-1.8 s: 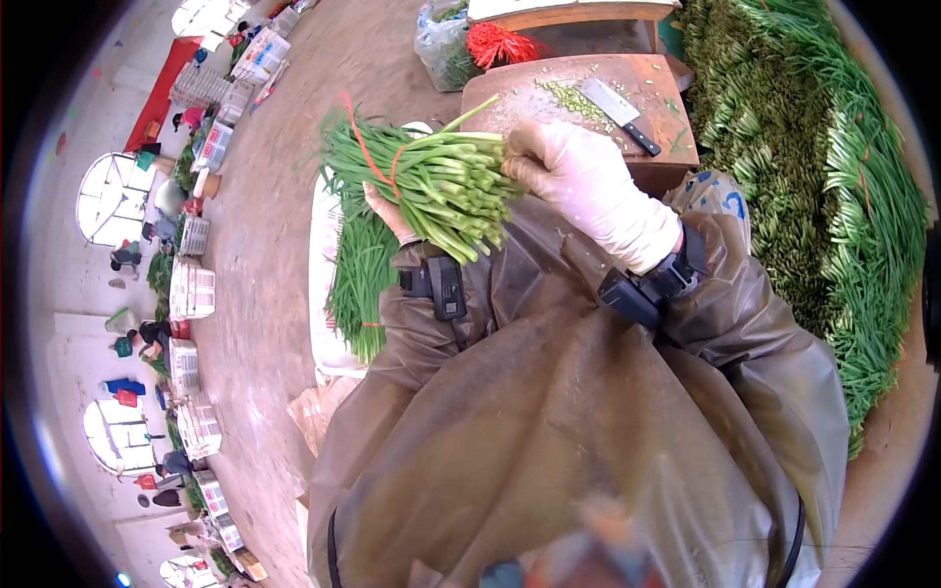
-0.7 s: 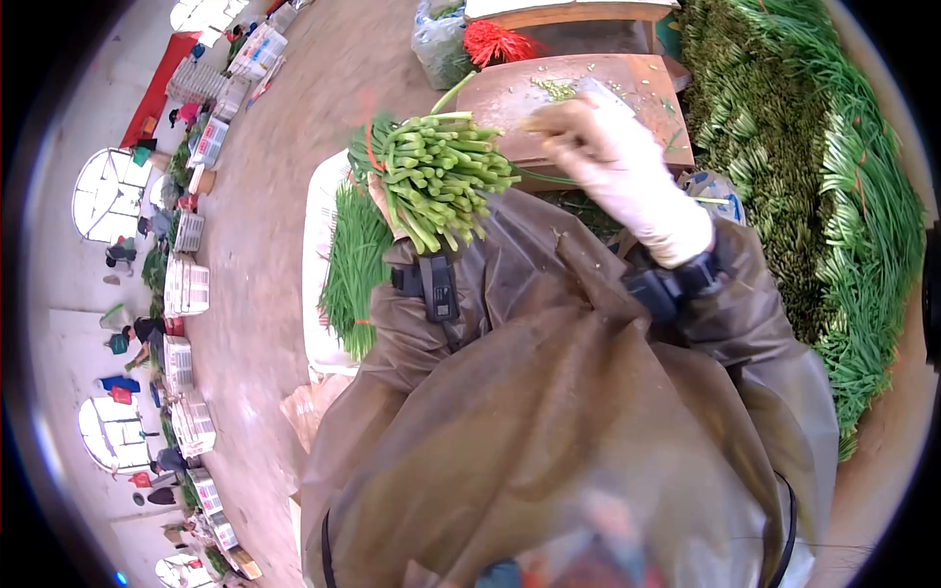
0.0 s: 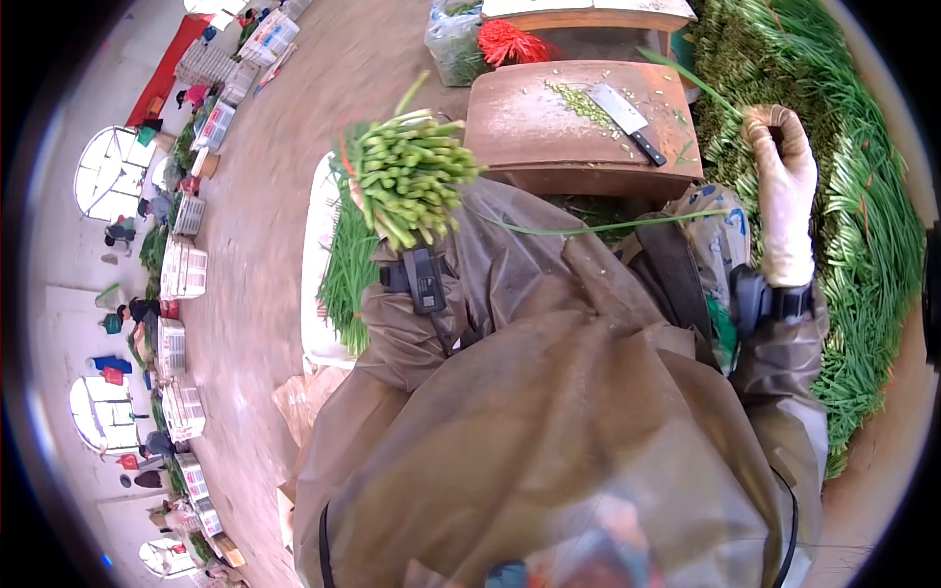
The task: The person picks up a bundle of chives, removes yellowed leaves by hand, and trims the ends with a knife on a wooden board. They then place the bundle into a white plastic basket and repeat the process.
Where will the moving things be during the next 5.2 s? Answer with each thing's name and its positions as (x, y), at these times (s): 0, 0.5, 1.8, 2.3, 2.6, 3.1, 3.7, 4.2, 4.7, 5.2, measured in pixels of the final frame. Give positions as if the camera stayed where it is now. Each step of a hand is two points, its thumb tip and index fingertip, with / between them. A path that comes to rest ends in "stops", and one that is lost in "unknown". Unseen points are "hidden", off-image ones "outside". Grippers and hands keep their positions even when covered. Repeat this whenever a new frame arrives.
chive bundle with red tie: (394, 168) (426, 176) (442, 171) (508, 122) (576, 109) (559, 116) (573, 110) (553, 119) (641, 123) (564, 108)
left hand: (351, 176)/(396, 132) (367, 167)/(414, 128) (380, 164)/(416, 138) (520, 154)/(535, 131) (535, 138)/(552, 127) (528, 133)/(542, 123) (525, 143)/(557, 132) (512, 142)/(538, 130) (474, 135)/(473, 110) (525, 122)/(577, 115)
right hand: (751, 120)/(751, 108) (616, 166)/(612, 163) (533, 177)/(541, 162) (589, 151)/(582, 131) (612, 138)/(609, 116) (631, 154)/(622, 150) (606, 162)/(607, 135) (658, 131)/(661, 108) (673, 149)/(625, 162) (621, 181)/(602, 146)

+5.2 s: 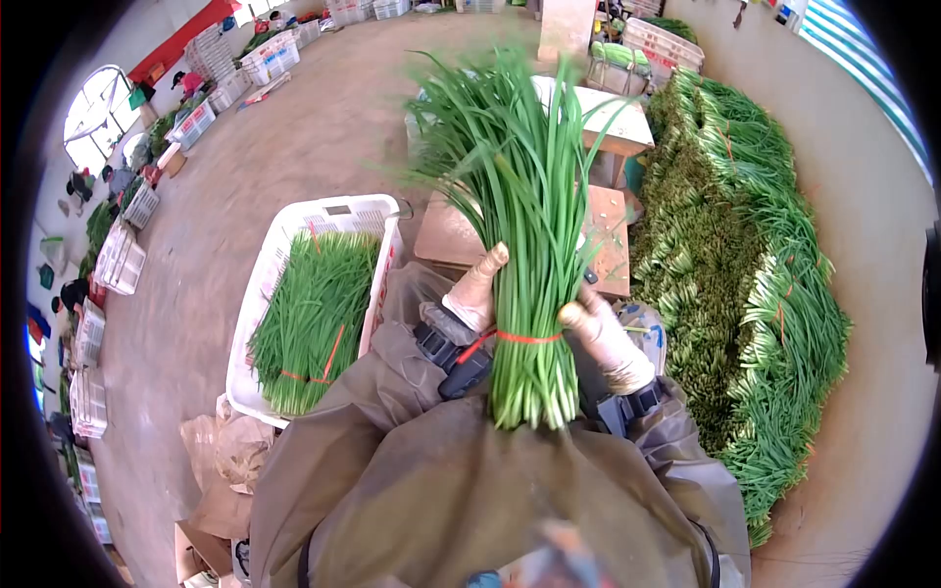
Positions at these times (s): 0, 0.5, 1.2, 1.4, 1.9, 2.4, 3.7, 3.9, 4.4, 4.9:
chive bundle with red tie: (529, 235) (531, 244) (532, 261) (538, 262) (528, 260) (543, 249) (533, 268) (545, 283) (404, 270) (256, 240)
single chive leaf: hidden (586, 301) (604, 284) (611, 279) (621, 304) hidden hidden hidden hidden hidden
left hand: (496, 243)/(536, 241) (500, 246)/(517, 240) (495, 251)/(518, 246) (495, 256)/(515, 249) (500, 261)/(519, 257) (533, 273)/(534, 254) (484, 234)/(498, 230) (408, 258)/(420, 255) (430, 294)/(469, 296) (330, 252)/(356, 250)
right hand: (564, 304)/(551, 270) (613, 289)/(606, 281) (601, 294)/(593, 281) (605, 273)/(592, 272) (669, 261)/(664, 263) (554, 290)/(548, 261) (560, 295)/(530, 294) (577, 293)/(547, 296) (467, 328)/(476, 287) (523, 322)/(523, 308)

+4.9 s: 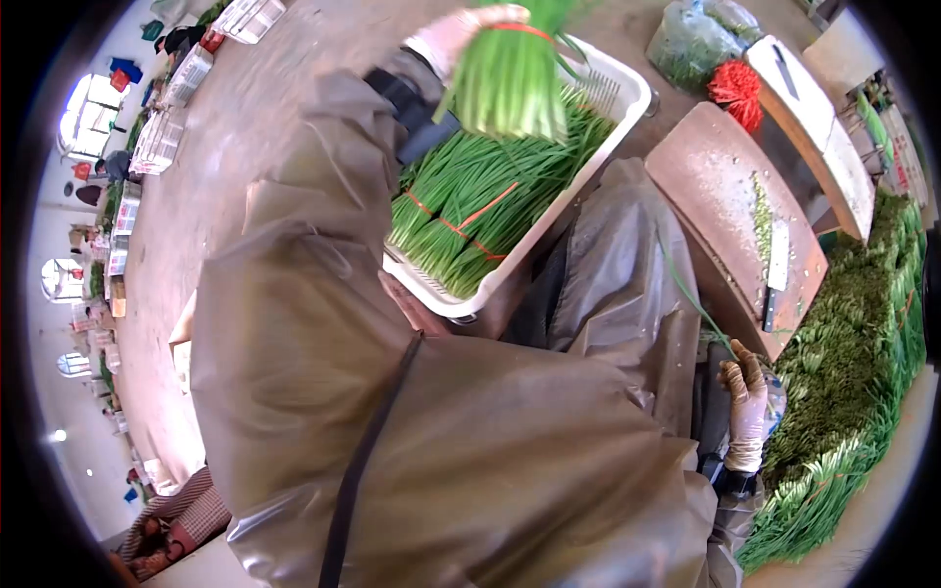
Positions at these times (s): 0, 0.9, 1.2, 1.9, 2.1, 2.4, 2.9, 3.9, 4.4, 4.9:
chive bundle with red tie: (518, 44) (438, 124) (440, 124) (472, 122) (495, 133) (571, 169) hidden hidden hidden hidden
chive bundle with red tie: hidden hidden hidden hidden hidden outside (646, 542) (639, 559) (814, 505) (850, 201)
long single chive stalk: (697, 306) (697, 306) (697, 306) (707, 264) hidden hidden hidden hidden hidden hidden
left hand: (612, 132)/(641, 151) (435, 174)/(427, 151) (426, 163)/(405, 135) (456, 136)/(428, 114) (478, 125)/(456, 107) (654, 182)/(653, 153) (751, 294)/(755, 280) (742, 345)/(743, 330) (789, 475)/(830, 483) (808, 180)/(818, 139)
right hand: (729, 363)/(734, 342) (688, 335)/(695, 319) (696, 335)/(705, 319) (727, 326)/(759, 294) (732, 330)/(755, 310) (772, 508)/(784, 504) (642, 542)/(634, 533) (639, 569)/(635, 561) (793, 532)/(788, 489) (798, 310)/(805, 311)

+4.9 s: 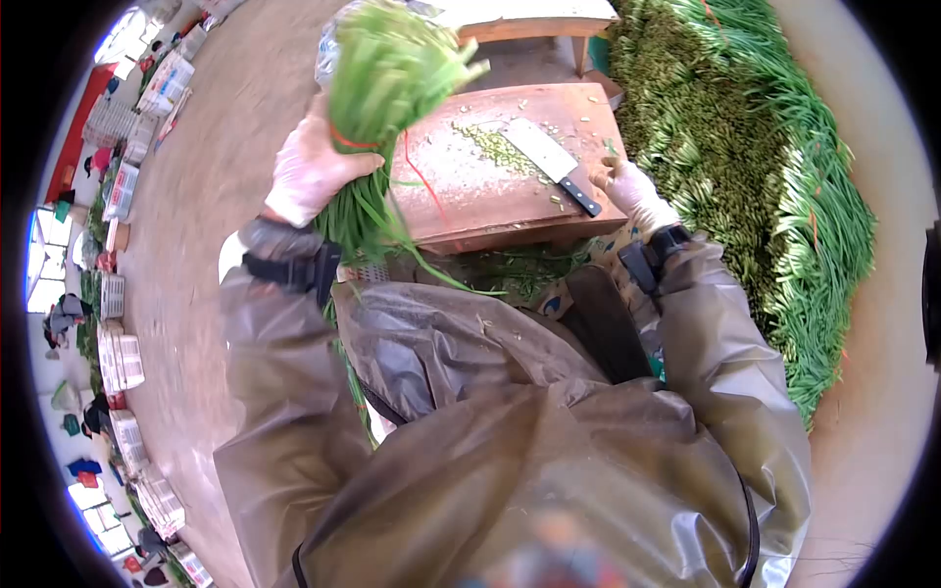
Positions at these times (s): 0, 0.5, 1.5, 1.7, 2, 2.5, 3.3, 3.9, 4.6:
chive bundle with red tie: (368, 147) (360, 211) (360, 212) (359, 210) (356, 208) (356, 210) (446, 229) (434, 387) (587, 394)
cleaver with black handle: (550, 162) (545, 157) (481, 160) (488, 162) (472, 152) (483, 169) (562, 181) hidden hidden
left hand: (377, 156)/(355, 107) (428, 220)/(412, 162) (448, 179)/(438, 158) (455, 188)/(438, 159) (456, 187)/(438, 157) (458, 191)/(439, 156) (392, 249)/(396, 172) (384, 321)/(415, 257) (528, 349)/(515, 289)
right hand: (588, 173)/(602, 158) (559, 189)/(568, 170) (501, 184)/(513, 187) (505, 176)/(517, 179) (488, 172)/(498, 178) (506, 190)/(510, 192) (500, 250)/(455, 277) (494, 337)/(494, 230) (567, 329)/(553, 276)

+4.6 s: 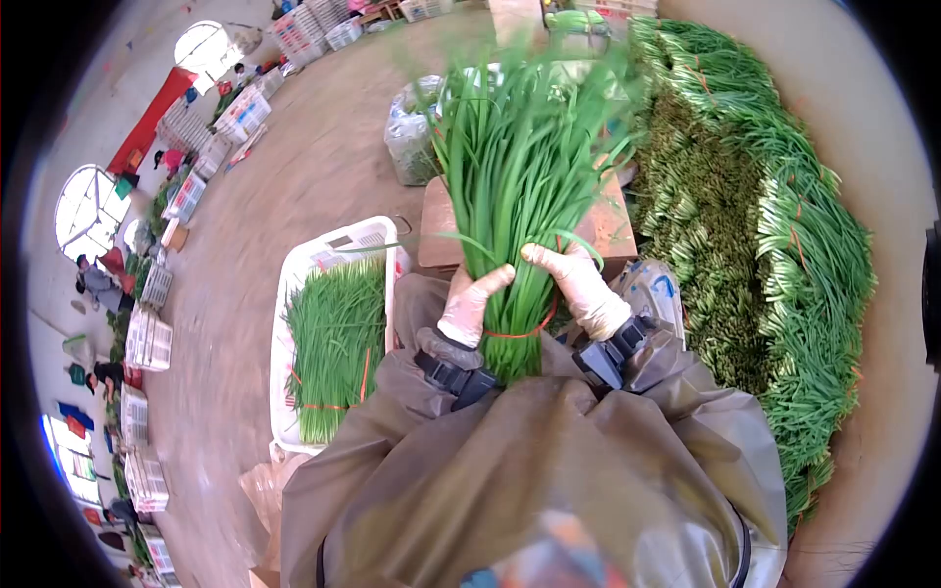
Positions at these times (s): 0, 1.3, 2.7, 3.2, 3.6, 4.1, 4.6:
chive bundle with red tie: (515, 220) (497, 246) (493, 259) (493, 258) stops
left hand: (506, 264)/(505, 239) (457, 271)/(484, 257) (466, 282)/(480, 263) (461, 281)/(480, 269) (457, 282)/(480, 273) stops
right hand: (530, 248)/(528, 228) (532, 290)/(536, 268) (564, 243)/(564, 233) (543, 244)/(544, 240) (563, 259)/(561, 253) (547, 252)/(554, 243) (561, 259)/(566, 245)

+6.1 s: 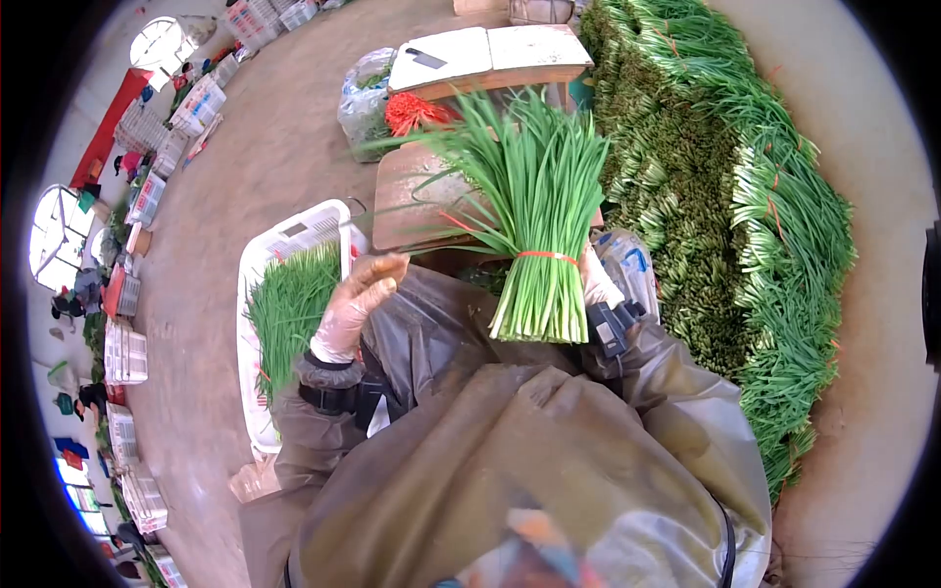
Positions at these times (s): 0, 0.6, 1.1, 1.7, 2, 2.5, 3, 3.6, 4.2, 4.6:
chive bundle with red tie: (544, 213) (471, 199) (475, 221) (467, 223) (470, 228) (468, 233) (476, 238) (481, 250) (512, 246) (458, 235)
single chive leaf: hidden hidden hidden hidden (499, 144) (633, 115) hidden hidden hidden hidden
left hand: (391, 281)/(398, 258) (424, 208)/(461, 191) (434, 224)/(448, 215) (422, 235)/(444, 221) (426, 238)/(442, 222) (424, 245)/(442, 228) (439, 236)/(457, 223) (438, 253)/(455, 237) (421, 247)/(418, 220) (408, 254)/(459, 235)
right hand: (577, 210)/(528, 222) (574, 196)/(541, 198) (515, 221)/(504, 213) (570, 190)/(559, 195) (509, 129)/(506, 127) (705, 83)/(699, 85) (594, 213)/(587, 196) (525, 268)/(526, 247) (523, 270)/(510, 262) (475, 323)/(471, 271)

